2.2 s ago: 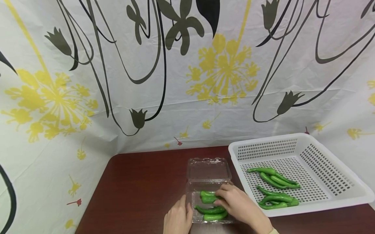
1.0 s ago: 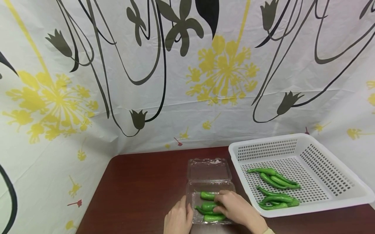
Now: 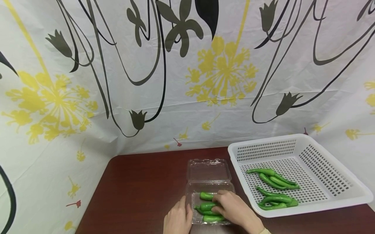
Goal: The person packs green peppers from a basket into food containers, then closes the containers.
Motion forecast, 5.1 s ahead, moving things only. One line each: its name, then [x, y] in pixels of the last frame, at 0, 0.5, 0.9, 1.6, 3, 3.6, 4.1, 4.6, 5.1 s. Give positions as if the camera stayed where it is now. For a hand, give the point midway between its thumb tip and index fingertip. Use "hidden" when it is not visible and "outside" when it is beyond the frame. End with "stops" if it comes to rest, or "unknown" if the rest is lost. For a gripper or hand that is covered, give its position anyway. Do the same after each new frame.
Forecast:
right hand: [215, 208] [216, 208] [216, 206] [216, 200] [229, 186] [234, 183] [240, 180] [244, 178] [252, 178]

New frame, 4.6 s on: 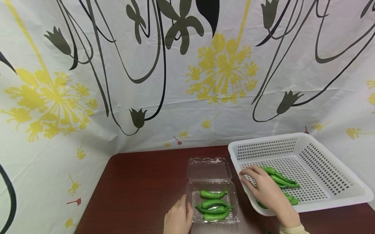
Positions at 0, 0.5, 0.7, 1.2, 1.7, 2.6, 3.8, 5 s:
long curved green pepper: [273, 195] [273, 195] [273, 195] [273, 195] [273, 195] [265, 194] [273, 204] [271, 190]
right hand: [244, 177] [252, 177] [256, 177] [260, 180] [262, 182] [265, 190] [268, 199] [266, 179]

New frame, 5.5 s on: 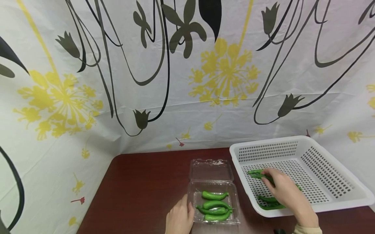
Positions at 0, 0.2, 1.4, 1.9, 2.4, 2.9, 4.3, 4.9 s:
long curved green pepper: [269, 178] [268, 178] [252, 180] [246, 180] [241, 181] [235, 182] [222, 188] [218, 191]
right hand: [264, 177] [264, 176] [248, 179] [242, 179] [237, 180] [232, 183] [222, 189] [219, 192]

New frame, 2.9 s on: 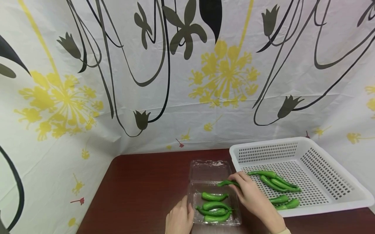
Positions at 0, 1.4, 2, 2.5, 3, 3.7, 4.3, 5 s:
long curved green pepper: [235, 183] [222, 189] [218, 192] [216, 195] [215, 198] stops
right hand: [232, 184] [222, 190] [219, 193] [217, 196] [215, 200] [214, 200] [215, 198] [220, 191]

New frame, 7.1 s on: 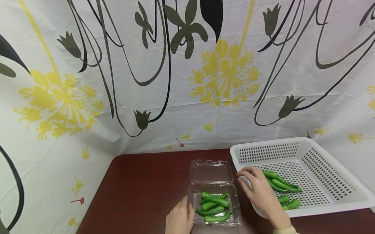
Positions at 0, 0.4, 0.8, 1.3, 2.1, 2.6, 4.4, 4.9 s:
dark green pepper: [282, 199] [282, 199] [282, 199] [282, 199] [282, 199] [282, 199] hidden [272, 206]
right hand: [241, 178] [243, 177] [245, 176] [249, 175] [257, 175] [262, 178] unknown

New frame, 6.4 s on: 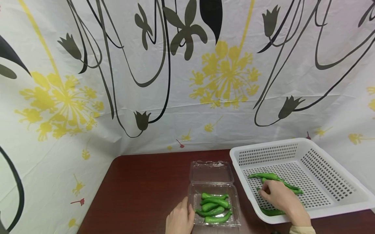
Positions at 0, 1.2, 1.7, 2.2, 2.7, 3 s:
dark green pepper: [269, 192] [266, 186] [265, 184] [264, 184] [259, 184] [256, 184]
right hand: [263, 191] [263, 184] [261, 181] [259, 181] [253, 181] [251, 181]

